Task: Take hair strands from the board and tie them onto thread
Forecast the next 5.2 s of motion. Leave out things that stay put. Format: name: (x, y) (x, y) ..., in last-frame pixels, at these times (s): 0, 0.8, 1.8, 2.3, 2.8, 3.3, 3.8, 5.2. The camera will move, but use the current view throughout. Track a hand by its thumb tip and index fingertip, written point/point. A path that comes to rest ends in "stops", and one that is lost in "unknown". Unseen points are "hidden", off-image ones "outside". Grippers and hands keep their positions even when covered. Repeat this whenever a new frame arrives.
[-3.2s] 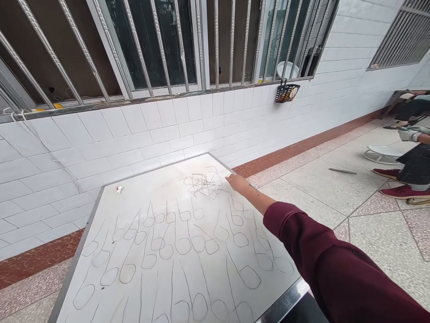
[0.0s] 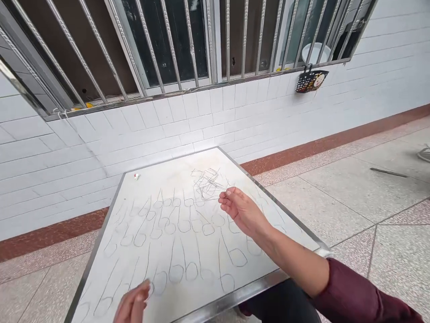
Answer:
thin wire-like hair strand: (222, 191) outside outside outside outside outside outside outside
right hand: (226, 190)/(226, 194) outside outside outside outside outside outside outside

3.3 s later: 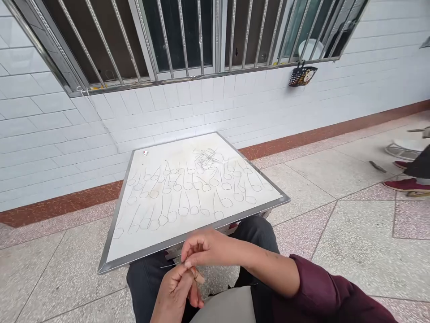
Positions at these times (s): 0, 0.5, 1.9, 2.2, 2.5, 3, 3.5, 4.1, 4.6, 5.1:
thin wire-like hair strand: (188, 267) (195, 257) (205, 271) (205, 262) (203, 257) (199, 250) (183, 247) (182, 249) (183, 247) (179, 248)
left hand: (196, 261)/(203, 281) (199, 255)/(202, 277) (197, 258)/(200, 277) (196, 252)/(199, 273) (197, 252)/(199, 272) (196, 249)/(200, 269) (186, 249)/(197, 257) (188, 254)/(198, 257) (190, 255)/(198, 260) (188, 250)/(195, 264)
right hand: (186, 265)/(185, 264) (190, 245)/(195, 246) (195, 249)/(195, 246) (196, 240)/(196, 242) (197, 234)/(198, 238) (207, 212)/(208, 216) (196, 247)/(194, 252) (197, 247)/(192, 255) (195, 253)/(188, 260) (195, 250)/(192, 252)

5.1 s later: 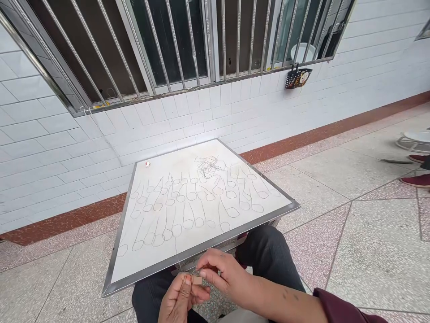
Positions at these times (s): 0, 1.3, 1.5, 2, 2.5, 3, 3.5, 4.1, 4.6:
left hand: (192, 274)/(201, 289) (187, 274)/(198, 282) (187, 274)/(199, 271) (189, 283)/(198, 276) (188, 283)/(197, 280) (191, 285)/(198, 283) (185, 281)/(195, 290) (186, 282)/(198, 290) (192, 285)/(202, 306)
right hand: (199, 273)/(197, 275) (201, 271)/(194, 275) (203, 271)/(195, 275) (204, 268)/(196, 266) (202, 273)/(193, 272) (202, 275)/(192, 278) (198, 282)/(192, 271) (202, 273)/(195, 271) (199, 278)/(192, 281)

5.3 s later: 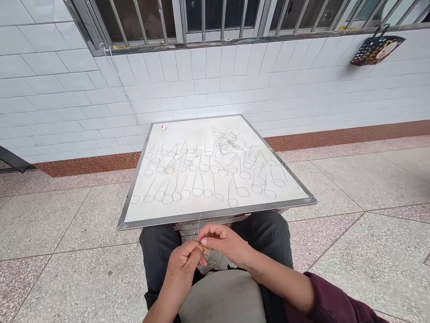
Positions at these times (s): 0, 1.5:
thin wire-like hair strand: (199, 233) (186, 229)
left hand: (201, 243)/(205, 264) (190, 237)/(198, 249)
right hand: (201, 242)/(200, 241) (199, 223)/(199, 225)

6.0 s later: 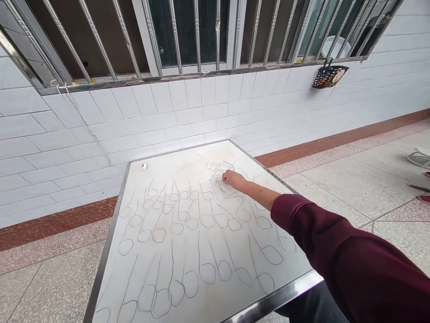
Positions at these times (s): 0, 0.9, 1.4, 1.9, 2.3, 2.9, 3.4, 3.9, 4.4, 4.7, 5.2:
thin wire-like hair strand: (222, 179) (230, 169) (202, 310) outside outside outside outside outside outside outside outside
right hand: (222, 181)/(223, 179) (232, 166)/(230, 170) (217, 290)/(213, 294) outside outside outside outside outside outside outside outside

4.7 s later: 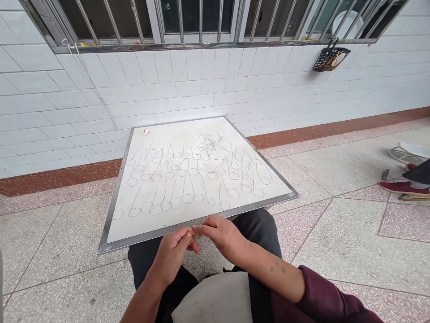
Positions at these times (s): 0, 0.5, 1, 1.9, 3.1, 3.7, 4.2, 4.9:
thin wire-like hair strand: (192, 231) (198, 234) (201, 232) (202, 235) (204, 237) (204, 237) (198, 235) (193, 235)
left hand: (195, 232)/(200, 245) (197, 237)/(205, 250) (194, 234)/(204, 243) (196, 236)/(201, 251) (205, 239)/(208, 256) (203, 237)/(206, 256) (200, 237)/(205, 256) (193, 238)/(196, 256)
right hand: (204, 236)/(189, 231) (202, 231)/(197, 234) (202, 231)/(199, 231) (203, 230)/(203, 236) (200, 227)/(203, 226) (201, 228)/(197, 226) (196, 227)/(197, 229) (201, 233)/(198, 241)

